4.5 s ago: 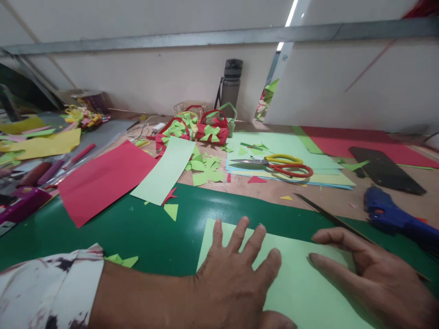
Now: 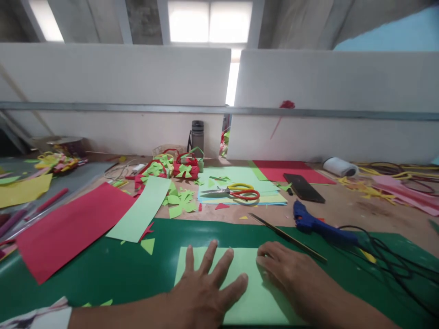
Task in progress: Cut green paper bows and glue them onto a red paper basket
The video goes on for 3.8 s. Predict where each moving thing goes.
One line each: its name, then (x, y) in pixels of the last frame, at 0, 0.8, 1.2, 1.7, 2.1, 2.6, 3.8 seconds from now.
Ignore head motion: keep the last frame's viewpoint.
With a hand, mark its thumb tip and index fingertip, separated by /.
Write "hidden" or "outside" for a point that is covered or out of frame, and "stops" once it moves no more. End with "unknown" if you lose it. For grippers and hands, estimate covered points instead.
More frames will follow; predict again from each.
light green paper sheet: (237, 281) (236, 281) (234, 281) (219, 287) (227, 282) (234, 283) (229, 273)
left hand: outside/(249, 277) (246, 305)/(239, 256) (260, 308)/(245, 255) (205, 287)/(197, 242) outside/(261, 275) outside/(269, 285) outside/(277, 317)
right hand: (266, 270)/(256, 269) outside/(249, 270) outside/(248, 270) outside/(250, 267) outside/(250, 268) (283, 262)/(271, 248) (257, 311)/(244, 277)

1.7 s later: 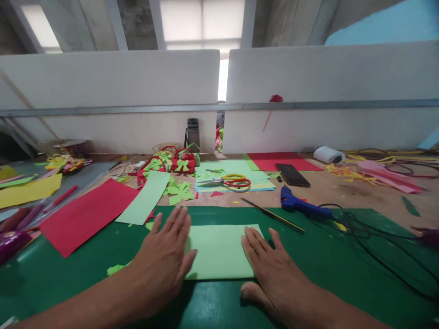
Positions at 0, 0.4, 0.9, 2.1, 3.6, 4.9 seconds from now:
light green paper sheet: (211, 251) (218, 248) (223, 249) (221, 244) (221, 244) (207, 230)
left hand: (199, 248)/(193, 219) (250, 280)/(246, 241) (247, 279)/(253, 249) (237, 287)/(257, 270) (200, 286)/(222, 272) (206, 291)/(210, 264)
right hand: (239, 285)/(239, 238) (239, 285)/(239, 238) (264, 229)/(256, 222) (245, 272)/(233, 245) (261, 241)/(251, 234) (224, 248)/(222, 261)

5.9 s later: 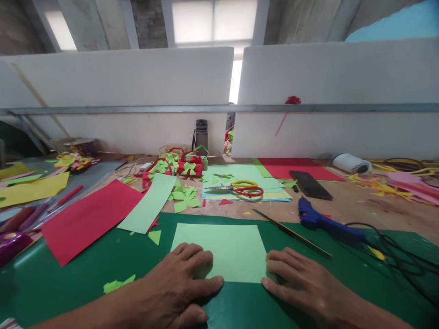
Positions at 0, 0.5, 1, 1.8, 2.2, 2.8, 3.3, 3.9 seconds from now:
left hand: (215, 319)/(225, 290) (198, 271)/(215, 272) outside/(240, 286) (210, 306)/(210, 289) (183, 289)/(191, 284) (154, 285)/(168, 278) outside/(229, 282) (163, 319)/(183, 261)
right hand: (282, 300)/(262, 286) (304, 305)/(281, 294) (262, 276)/(248, 282) (264, 275)/(250, 280) (266, 275)/(250, 281) (268, 276)/(247, 280) (251, 282)/(236, 278) (281, 304)/(263, 271)

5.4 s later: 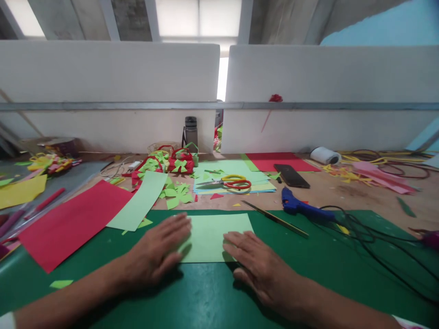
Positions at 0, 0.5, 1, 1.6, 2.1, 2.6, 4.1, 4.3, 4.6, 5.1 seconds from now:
light green paper sheet: (211, 237) (213, 240) (212, 241) (214, 238) (226, 253) (211, 250) (210, 238) (212, 235) (217, 237) (215, 245)
left hand: (181, 259)/(197, 233) (194, 233)/(195, 212) (193, 230)/(195, 213) (188, 233)/(188, 201) (183, 250)/(180, 245) (155, 267)/(168, 273) (184, 250)/(172, 272) (179, 246)/(177, 258) (203, 270)/(209, 243) (232, 326)/(225, 261)
right hand: (236, 268)/(222, 249) (255, 213)/(251, 221) (240, 212)/(248, 219) (261, 226)/(257, 234) (280, 223)/(278, 223) (264, 269)/(248, 261) (237, 254)/(254, 262) (231, 248)/(250, 246) (240, 261)/(248, 260) (232, 256)/(249, 262)

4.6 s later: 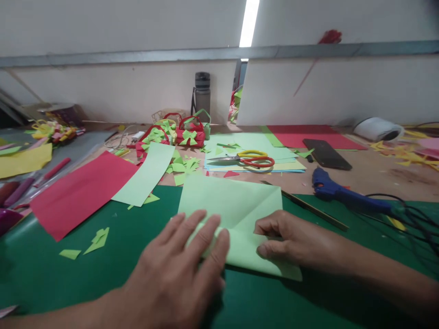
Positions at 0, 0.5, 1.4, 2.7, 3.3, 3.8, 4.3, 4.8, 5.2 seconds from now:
light green paper sheet: (235, 225) (230, 229) (232, 232) (233, 229) stops
left hand: (218, 265)/(226, 235) (248, 321)/(242, 249) (233, 295)/(241, 249) (235, 306)/(246, 257) outside/(245, 259) outside/(246, 258) (247, 328)/(244, 251) outside/(245, 254) outside/(244, 256)
right hand: (261, 253)/(273, 254) (251, 245)/(272, 255) (248, 240)/(269, 254) (247, 237)/(269, 252) (258, 237)/(279, 256) (260, 236)/(281, 256) (255, 234)/(279, 248) (257, 235)/(281, 250) (258, 236)/(279, 252)

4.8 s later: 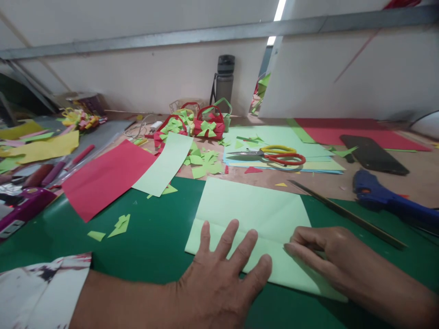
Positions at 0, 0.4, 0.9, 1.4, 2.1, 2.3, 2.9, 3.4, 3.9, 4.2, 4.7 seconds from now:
light green paper sheet: (254, 232) (253, 230) (249, 229) (249, 230) (252, 235) (253, 233) (256, 236) (257, 242) (253, 234) (255, 232) (251, 234)
left hand: outside/(271, 260) outside/(268, 262) outside/(271, 265) outside/(272, 267) outside/(286, 281) outside/(287, 281) outside/(283, 298) outside/(286, 295) outside/(292, 301) (227, 320)/(239, 270) (174, 282)/(191, 252)
right hand: (285, 242)/(316, 262) (286, 243)/(312, 264) (295, 245)/(317, 270) (304, 255)/(315, 268) (333, 293)/(316, 267) outside/(270, 269) outside/(273, 290) outside/(348, 325) (305, 322)/(300, 310) outside/(306, 315) outside/(306, 314)

